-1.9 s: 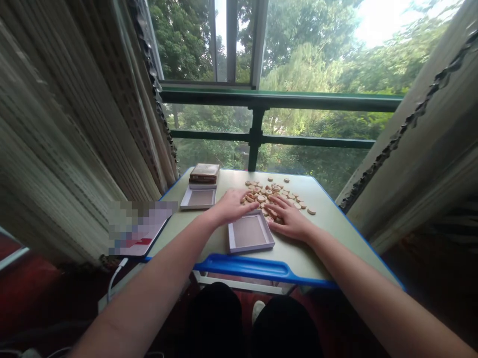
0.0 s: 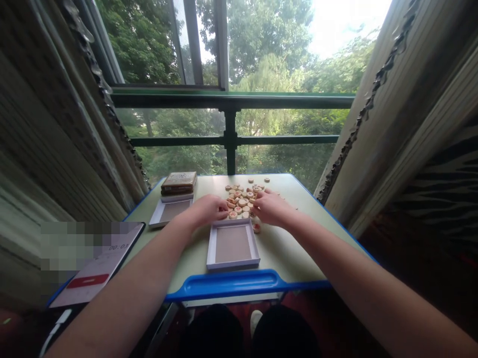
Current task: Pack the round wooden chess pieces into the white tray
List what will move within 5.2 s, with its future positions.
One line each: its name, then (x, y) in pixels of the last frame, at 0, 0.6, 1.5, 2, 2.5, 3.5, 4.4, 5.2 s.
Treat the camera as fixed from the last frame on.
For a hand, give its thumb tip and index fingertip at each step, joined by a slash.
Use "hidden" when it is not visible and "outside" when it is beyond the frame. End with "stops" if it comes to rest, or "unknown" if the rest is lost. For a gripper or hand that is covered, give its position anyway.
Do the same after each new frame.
left hand: (230, 212)/(228, 215) (225, 217)/(226, 217) (222, 199)/(224, 200) (226, 204)/(231, 205) (223, 207)/(227, 210) (223, 205)/(222, 207) (217, 204)/(224, 206) (219, 209)/(219, 210)
right hand: (249, 209)/(255, 215) (251, 212)/(254, 219) (243, 209)/(245, 213) (243, 205)/(240, 201) (244, 209)/(244, 209) stops

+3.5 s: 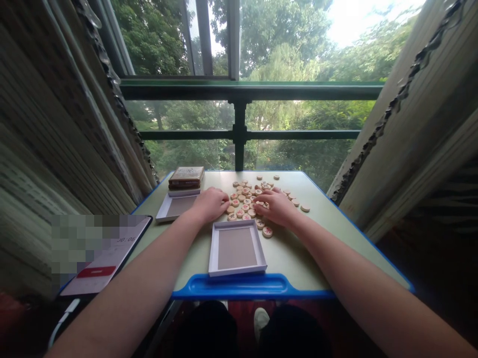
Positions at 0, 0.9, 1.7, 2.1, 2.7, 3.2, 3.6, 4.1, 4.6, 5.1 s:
left hand: (230, 202)/(229, 204) (224, 201)/(231, 203) (227, 206)/(226, 207) (231, 209)/(227, 210) (226, 203)/(228, 204) (227, 205)/(228, 207) (224, 201)/(228, 203) (248, 210)/(251, 217) (233, 207)/(238, 210) (231, 206)/(236, 208)
right hand: (254, 205)/(253, 204) (253, 206)/(254, 209) (257, 204)/(255, 205) (259, 202)/(261, 203) (260, 202)/(261, 205) (260, 202)/(262, 204) (259, 202)/(261, 205) (258, 204)/(259, 205) (259, 202)/(259, 204) (259, 197)/(262, 206)

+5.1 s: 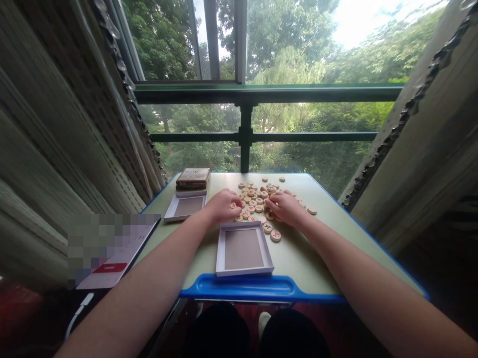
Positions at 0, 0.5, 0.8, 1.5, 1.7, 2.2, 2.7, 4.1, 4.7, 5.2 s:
left hand: (237, 208)/(242, 211) (238, 207)/(240, 210) (237, 207)/(239, 210) (237, 207)/(239, 211) (237, 204)/(238, 208) (239, 205)/(241, 209) (246, 206)/(241, 214) (252, 202)/(251, 208) (251, 202)/(246, 210) (253, 202)/(247, 208)
right hand: (266, 200)/(268, 209) (265, 201)/(267, 207) (268, 203)/(269, 208) (274, 218)/(273, 217) (276, 212)/(274, 213) (273, 204)/(273, 206) (273, 204)/(273, 205) (275, 202)/(274, 202) (275, 198)/(272, 197) (271, 199)/(268, 189)

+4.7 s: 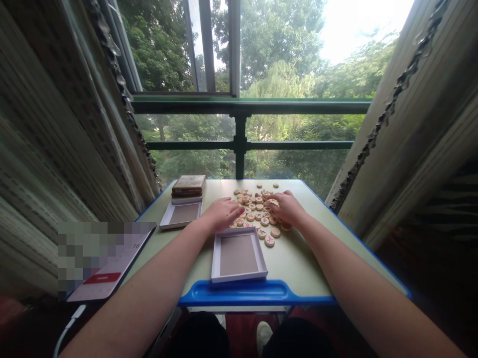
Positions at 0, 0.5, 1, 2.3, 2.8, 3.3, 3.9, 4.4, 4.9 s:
left hand: (245, 207)/(241, 215) (247, 207)/(242, 213) (245, 207)/(239, 214) (247, 210)/(245, 217) (238, 205)/(236, 212) (235, 208)/(234, 208) (229, 207)/(235, 209) (224, 206)/(234, 208) (234, 206)/(239, 209)
right hand: (268, 203)/(266, 202) (265, 204)/(262, 195) (257, 209)/(253, 207) (255, 211)/(253, 209) (258, 210)/(259, 211) (256, 210)/(254, 209) (254, 211)/(253, 210) (255, 211)/(254, 209) (260, 206)/(257, 206)

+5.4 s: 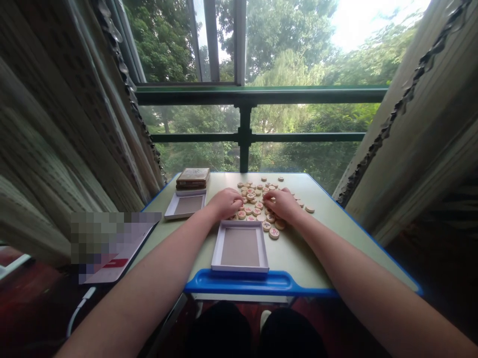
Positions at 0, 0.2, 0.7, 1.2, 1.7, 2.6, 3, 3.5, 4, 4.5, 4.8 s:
round wooden chess piece: hidden hidden (279, 226) (279, 226) (279, 226) (276, 225) (280, 226) (297, 231) stops
left hand: (240, 200)/(242, 207) (237, 201)/(243, 207) (238, 201)/(243, 205) (238, 200)/(245, 201) (242, 203)/(242, 206) (251, 212)/(250, 206) (255, 228)/(253, 214) (257, 229)/(253, 217) (262, 228)/(258, 218) (275, 213)/(273, 218) (280, 199)/(282, 200)
right hand: (264, 200)/(263, 200) (263, 199)/(262, 198) (263, 200)/(258, 197) (271, 202)/(258, 202) (260, 218)/(264, 219) (277, 223)/(273, 220) (281, 229)/(280, 223) (283, 214)/(287, 219) (286, 225)/(293, 223) (290, 220)/(295, 223) (296, 201)/(297, 207)

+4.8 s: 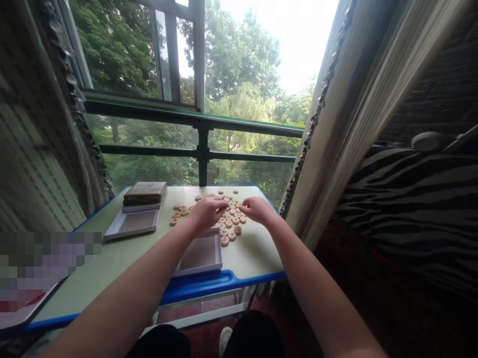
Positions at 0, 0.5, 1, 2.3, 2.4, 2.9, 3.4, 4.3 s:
left hand: (227, 206)/(230, 207) (230, 228)/(232, 230) (228, 224)/(228, 226) (229, 224)/(229, 227) (229, 224)/(228, 227) (227, 222)/(227, 225) stops
right hand: (241, 207)/(243, 212) (242, 220)/(245, 218) (241, 217)/(247, 224) (250, 207)/(249, 208) (253, 207)/(254, 202) (246, 212)/(246, 211) (243, 213)/(243, 210) (248, 212)/(246, 209)

